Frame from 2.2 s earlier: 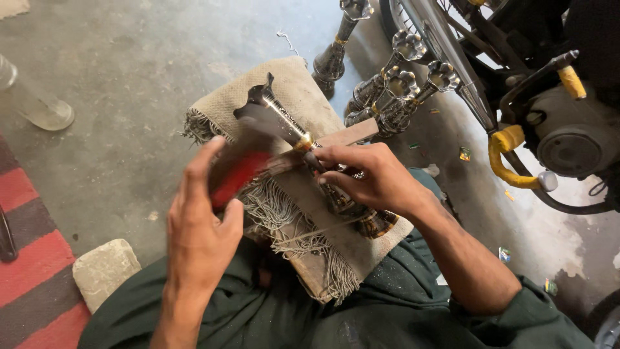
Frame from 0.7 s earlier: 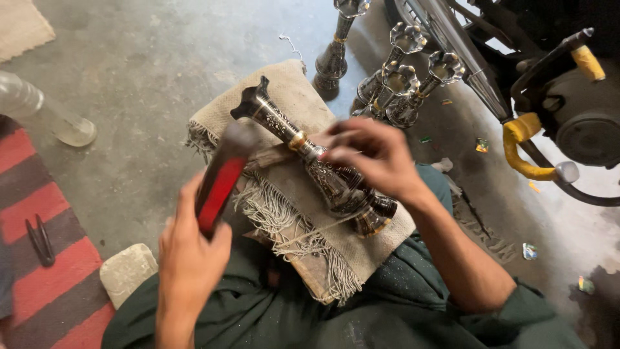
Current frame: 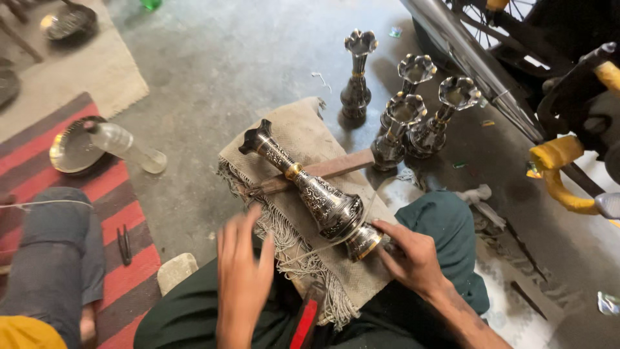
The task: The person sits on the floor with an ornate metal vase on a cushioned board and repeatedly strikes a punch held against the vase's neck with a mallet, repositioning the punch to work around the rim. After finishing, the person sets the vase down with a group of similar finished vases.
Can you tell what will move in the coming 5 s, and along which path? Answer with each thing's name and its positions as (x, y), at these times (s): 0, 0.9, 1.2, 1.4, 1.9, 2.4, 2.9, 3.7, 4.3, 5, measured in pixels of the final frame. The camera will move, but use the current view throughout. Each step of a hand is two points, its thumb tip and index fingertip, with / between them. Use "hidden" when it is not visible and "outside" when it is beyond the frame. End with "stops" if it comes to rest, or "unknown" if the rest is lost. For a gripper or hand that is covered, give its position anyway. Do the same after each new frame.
ornate black metal vase: (313, 192) (323, 191) (322, 189) (315, 183) (310, 176) (309, 177) (310, 183) stops
wooden mallet with red stripe: (308, 316) (308, 316) (308, 316) (308, 316) (308, 316) (308, 316) (308, 316) (241, 230) (255, 185) (234, 186)
small metal punch: (387, 242) hidden hidden hidden hidden (448, 217) (344, 164) (292, 184) (297, 184) (288, 182)
flat wooden support stick: (315, 171) (344, 188) (287, 199) stops
left hand: (272, 243)/(259, 217) (310, 226)/(306, 205) (301, 202)/(296, 181) (296, 149)/(301, 147) (293, 141)/(291, 132) (297, 137)/(288, 129) (288, 281)/(288, 274) (264, 261)/(248, 228) (248, 222)/(228, 167) (240, 216)/(226, 164)
right hand: (383, 246)/(377, 222) (384, 236)/(372, 216) (379, 237)/(374, 217) (374, 228)/(367, 207) (374, 228)/(367, 206) (445, 223)/(440, 209) (345, 180)/(339, 165) (304, 201)/(288, 179) stops

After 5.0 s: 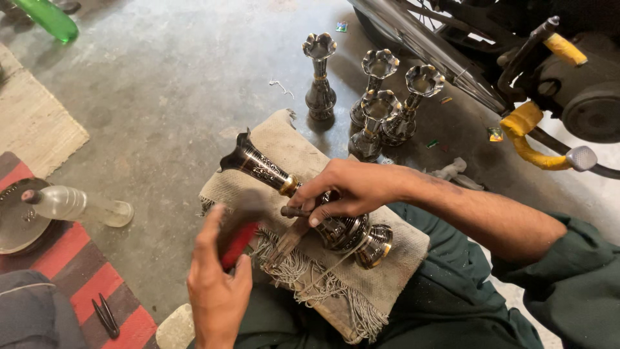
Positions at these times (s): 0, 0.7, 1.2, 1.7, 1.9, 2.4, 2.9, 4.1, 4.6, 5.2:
wooden mallet with red stripe: (240, 233) (246, 239) (241, 247) (240, 222) (232, 222) (265, 216) (241, 228) (237, 239) (248, 248) (327, 340)
small metal punch: (294, 211) (294, 211) (297, 205) (297, 208) (297, 208) (305, 206) (298, 207) (294, 204) (294, 217) (412, 137)
thin holding cord: (343, 260) (343, 260) (343, 260) (343, 260) (343, 260) (343, 260) (343, 260) (343, 260) (343, 260) (355, 243)
left hand: (247, 257)/(221, 207) (241, 260)/(220, 211) (256, 274)/(231, 237) (254, 254)/(233, 202) (251, 249)/(231, 199) (250, 244)/(229, 196) (246, 245)/(222, 201) (257, 262)/(226, 225) (245, 273)/(222, 230) (320, 335)/(315, 311)
right hand: (314, 227)/(292, 209) (313, 225)/(287, 208) (318, 220)/(294, 204) (317, 221)/(292, 205) (318, 220)/(293, 205) (318, 218)/(295, 205) (317, 218)/(293, 208) (314, 220)/(290, 201) (315, 220)/(290, 210) (402, 141)/(402, 135)

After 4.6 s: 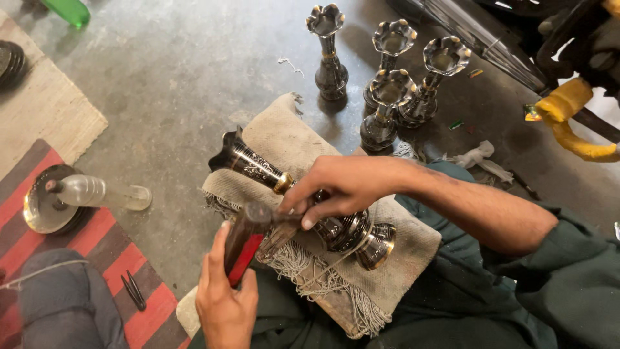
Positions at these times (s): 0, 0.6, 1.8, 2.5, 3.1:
ornate black metal vase: (310, 204) (310, 204) (337, 202) (361, 68) (363, 98)
wooden mallet with red stripe: (247, 244) (334, 326) (386, 309) hidden hidden
small metal punch: (288, 218) (428, 122) (386, 175) (379, 175) (370, 175)
thin holding cord: (342, 259) (363, 235) (389, 205) stops
left hand: (243, 269)/(217, 228) (326, 323)/(321, 299) (338, 178)/(307, 151) (387, 5)/outside (378, 57)/(344, 15)
right hand: (309, 223)/(284, 211) (417, 126)/(416, 119) (361, 169)/(356, 161) (360, 172)/(354, 161) (353, 173)/(350, 168)

